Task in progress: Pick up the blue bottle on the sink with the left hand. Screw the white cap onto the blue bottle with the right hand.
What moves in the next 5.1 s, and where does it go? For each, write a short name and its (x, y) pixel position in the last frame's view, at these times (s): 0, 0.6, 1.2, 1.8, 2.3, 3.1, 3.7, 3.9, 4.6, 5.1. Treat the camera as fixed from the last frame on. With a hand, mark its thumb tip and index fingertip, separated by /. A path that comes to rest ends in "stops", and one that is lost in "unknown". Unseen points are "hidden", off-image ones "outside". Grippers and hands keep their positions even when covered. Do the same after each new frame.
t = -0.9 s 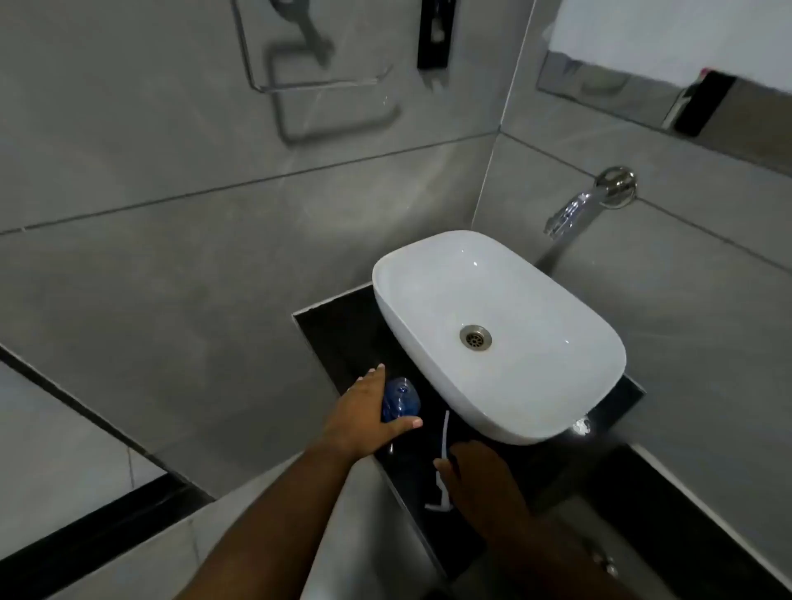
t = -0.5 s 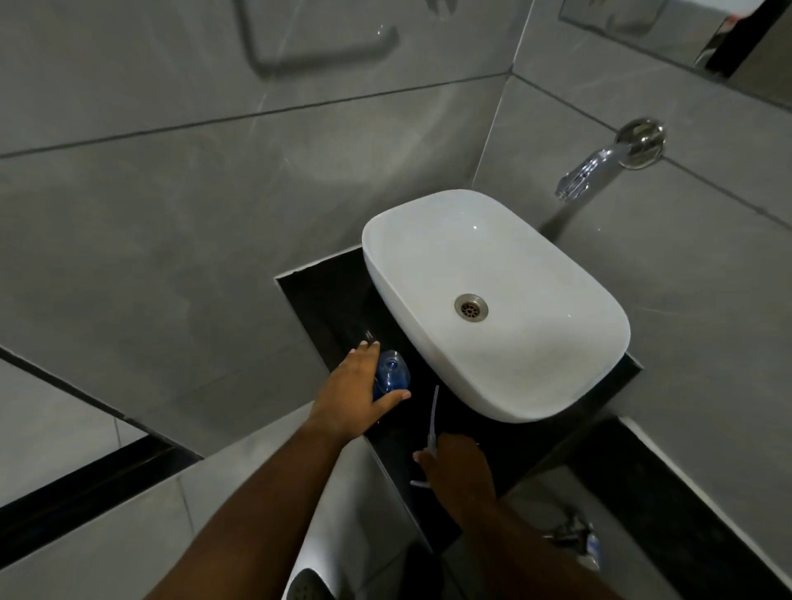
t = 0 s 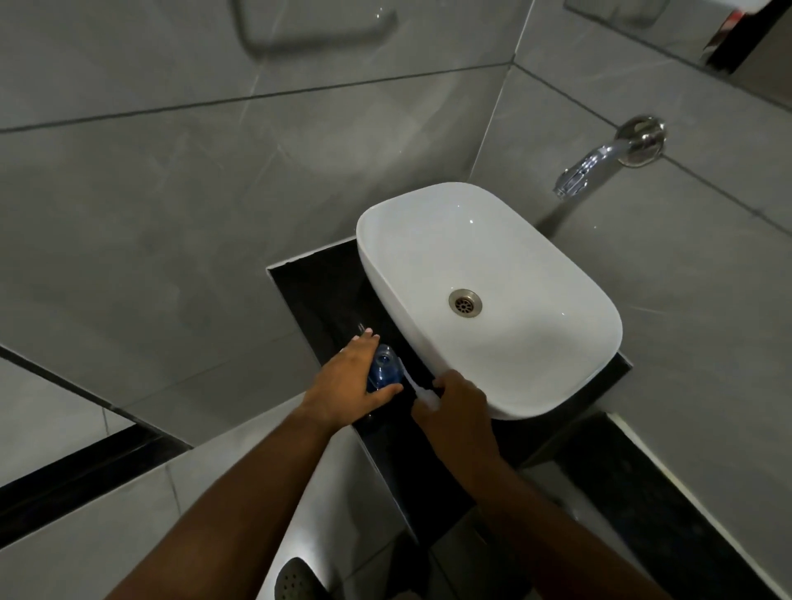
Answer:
white pump cap with tube: (427, 397) (416, 328) (384, 353) stops
right hand: (419, 398)/(430, 390) (401, 341)/(401, 319) (374, 355)/(384, 356) (373, 365)/(376, 341) (384, 363)/(385, 344) (386, 362)/(382, 335) (376, 366)/(380, 338) (379, 365)/(383, 330) (379, 366)/(386, 338) (371, 362)/(380, 352)

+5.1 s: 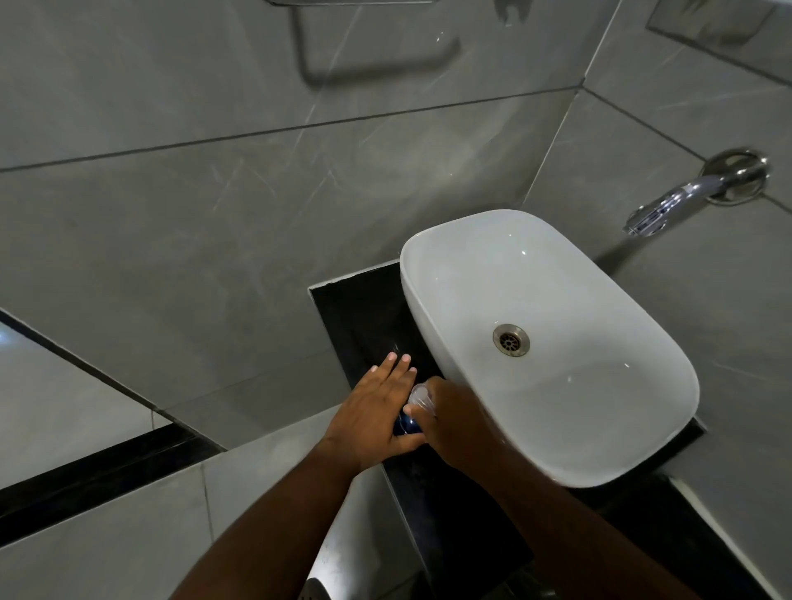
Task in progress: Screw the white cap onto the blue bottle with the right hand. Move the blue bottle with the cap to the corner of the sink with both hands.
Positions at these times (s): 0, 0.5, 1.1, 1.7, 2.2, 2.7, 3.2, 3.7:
blue bottle: (408, 419) (414, 419) (413, 420) (410, 415) (389, 376) (336, 281) (332, 273) (330, 272)
white pump cap with tube: (422, 398) (420, 403) (418, 399) (417, 394) (392, 358) (342, 262) (333, 255) (333, 253)
left hand: (431, 429)/(414, 364) (434, 434)/(416, 362) (434, 432)/(418, 364) (434, 429)/(410, 365) (408, 387)/(386, 346) (349, 291)/(337, 274) (350, 284)/(334, 267) (351, 285)/(335, 269)
right hand: (406, 404)/(417, 393) (425, 410)/(420, 382) (417, 406)/(416, 391) (409, 398)/(414, 360) (386, 369)/(390, 349) (341, 274)/(344, 273) (334, 252)/(335, 246) (323, 249)/(324, 237)

